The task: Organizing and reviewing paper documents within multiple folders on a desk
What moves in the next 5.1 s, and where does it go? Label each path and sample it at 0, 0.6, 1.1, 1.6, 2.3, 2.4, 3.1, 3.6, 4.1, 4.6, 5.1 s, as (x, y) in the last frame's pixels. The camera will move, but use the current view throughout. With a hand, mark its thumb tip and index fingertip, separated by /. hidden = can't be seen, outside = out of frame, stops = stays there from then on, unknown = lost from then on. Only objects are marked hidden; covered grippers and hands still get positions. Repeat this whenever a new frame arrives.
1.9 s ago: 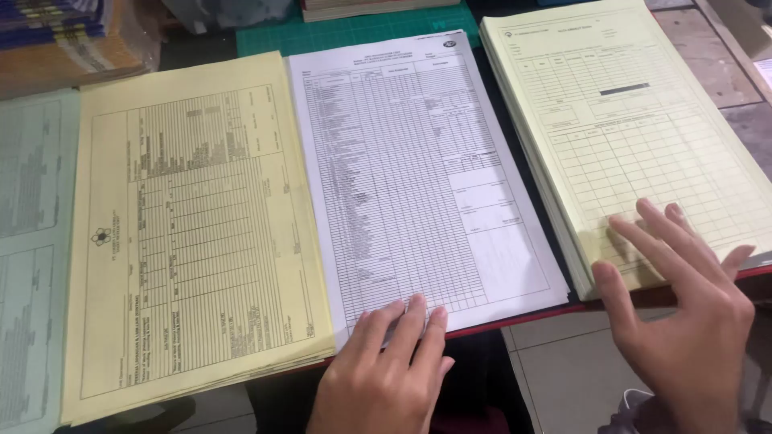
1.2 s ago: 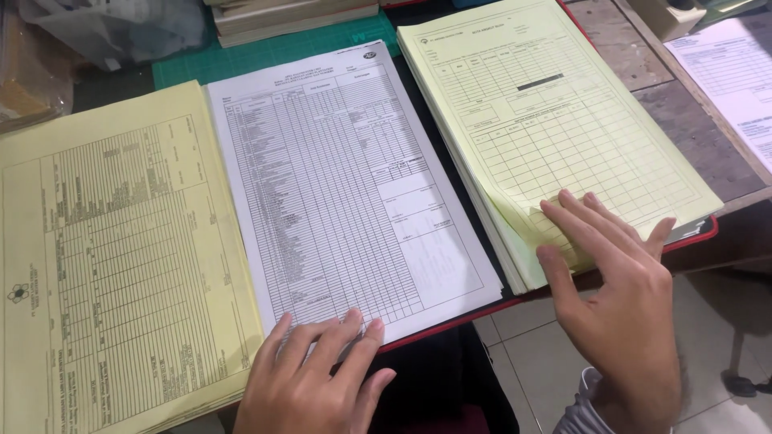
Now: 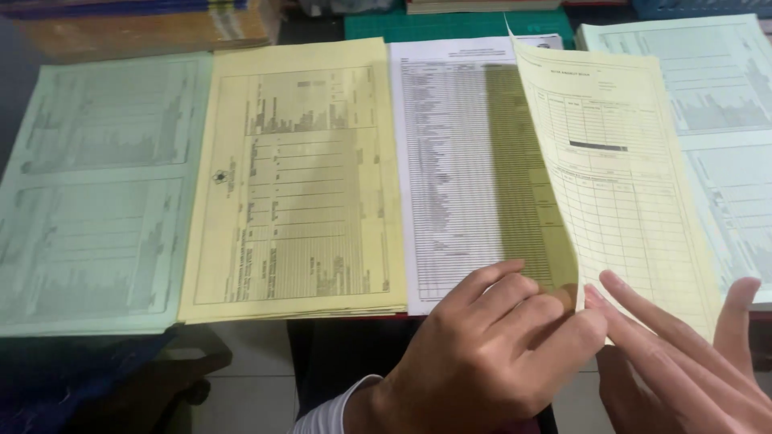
yellow form with black bar: (615, 187) (299, 198) (241, 179) (245, 177) (245, 174) (245, 176) (264, 172) (275, 178) (277, 181) (299, 172) (299, 172)
left hand: (577, 302)/(585, 319) (215, 325)/(220, 323) (201, 325)/(200, 310) (193, 326)/(207, 317) (201, 322)/(210, 309) (205, 323)/(212, 310) (266, 315)/(264, 308) (270, 322)/(268, 305) (289, 346)/(269, 312) (313, 347)/(290, 290) (403, 312)/(377, 251)
right hand: (619, 353)/(584, 298) (378, 301)/(342, 292) (308, 293)/(270, 277) (309, 287)/(267, 272) (294, 310)/(273, 287) (287, 309)/(275, 291) (283, 297)/(261, 250) (244, 203)/(243, 138) (233, 170)/(233, 99) (337, 308)/(309, 252) (665, 275)/(692, 239)

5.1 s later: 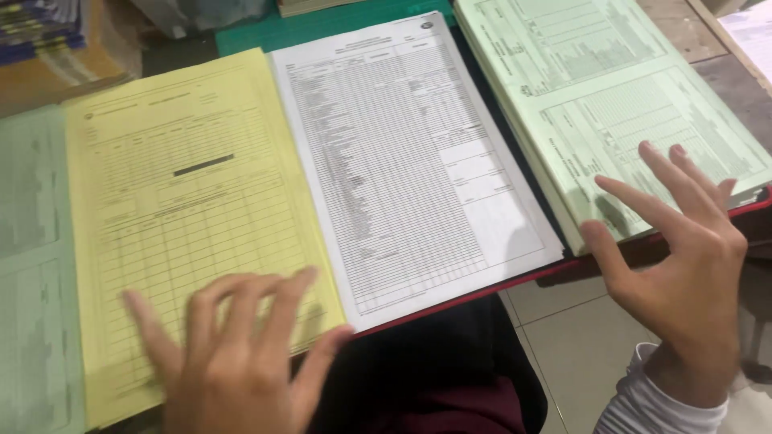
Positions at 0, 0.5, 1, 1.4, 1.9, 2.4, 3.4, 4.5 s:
green form sheet: (603, 90) (585, 107) (586, 102) (586, 111) (576, 125) (531, 164) (15, 334) outside
left hand: (349, 333)/(303, 278) (478, 312)/(456, 266) (473, 310)/(454, 271) (469, 311)/(454, 271) (474, 302)/(447, 274) (504, 289)/(504, 289) outside outside
right hand: (584, 223)/(598, 183) (588, 227)/(596, 183) (596, 219)/(606, 175) (631, 223)/(632, 179) (689, 225)/(655, 209) (518, 290)/(514, 295) (93, 423)/outside outside

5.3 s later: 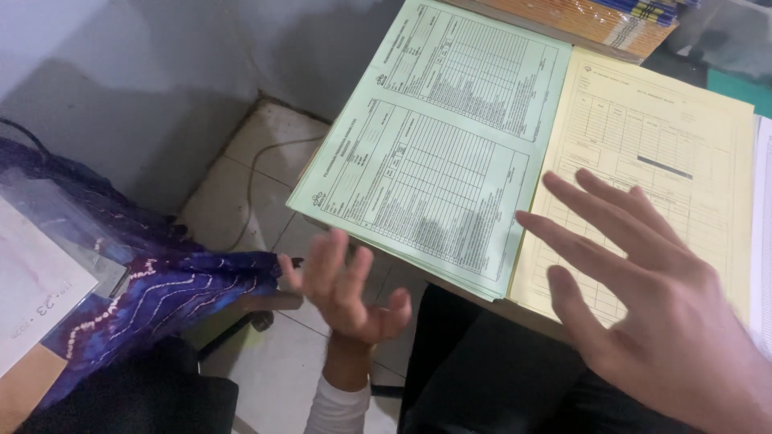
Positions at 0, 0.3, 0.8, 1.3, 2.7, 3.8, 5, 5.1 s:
left hand: (403, 292)/(365, 252) (433, 295)/(420, 253) (433, 290)/(419, 251) (452, 291)/(418, 255) outside outside outside outside
right hand: (554, 277)/(522, 215) (454, 241)/(419, 207) (453, 96)/(439, 77) (497, 330)/(465, 284) outside outside outside outside

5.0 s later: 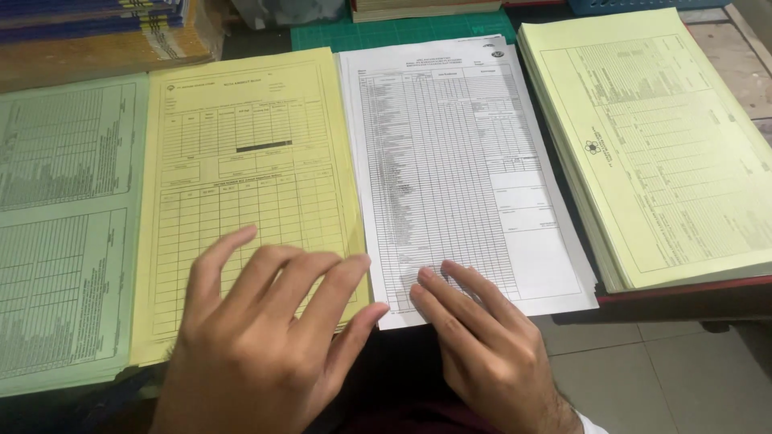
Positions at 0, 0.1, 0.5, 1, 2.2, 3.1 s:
left hand: (382, 295)/(360, 266) (384, 270)/(365, 232) (416, 51)/(403, 38) (442, 42)/(422, 55) (439, 56)/(445, 36) (432, 64)/(439, 44)
right hand: (438, 310)/(415, 292) (440, 314)/(413, 291) (447, 320)/(413, 295) (449, 314)/(448, 285) stops

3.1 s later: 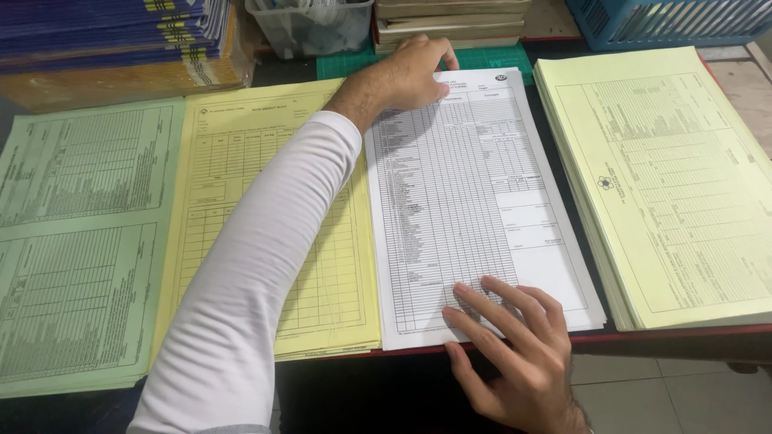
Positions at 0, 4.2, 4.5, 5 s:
white checklist sheet: (473, 199) (430, 204) stops
yellow form with flower logo: (661, 178) (716, 179) (727, 179) (722, 204)
right hand: (450, 335)/(445, 314) (672, 282)/(683, 254) (739, 310)/(717, 251) (718, 311)/(689, 299)

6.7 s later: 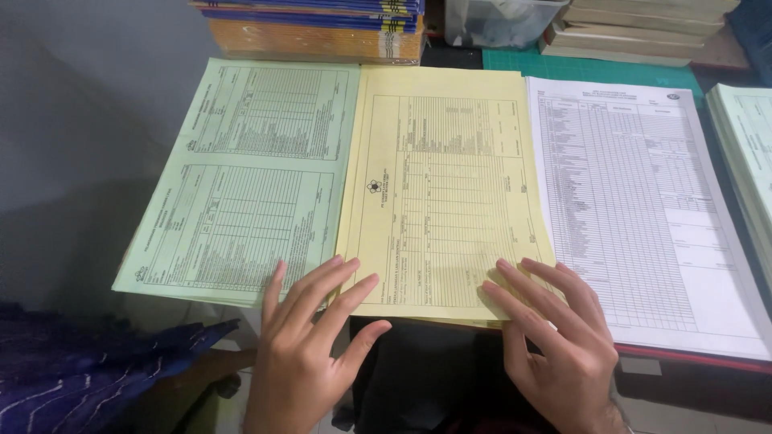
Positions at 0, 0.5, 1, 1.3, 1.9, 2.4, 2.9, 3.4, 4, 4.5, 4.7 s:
left hand: (387, 324)/(374, 282) (379, 320)/(376, 293) (378, 309)/(376, 294) (379, 310)/(376, 293) (444, 330)/(430, 292) (442, 316)/(431, 293) (442, 318)/(433, 298) (439, 318)/(432, 298) (447, 330)/(430, 300) (503, 314)/(448, 280) (579, 311)/(539, 266)
right hand: (520, 295)/(487, 289) (506, 300)/(482, 285) (488, 314)/(479, 293) (478, 312)/(475, 300) (479, 311)/(474, 301) (460, 335)/(451, 279) (458, 204)/(435, 170) (432, 286)/(402, 208) (456, 284)/(425, 217) outside/(604, 344) outside

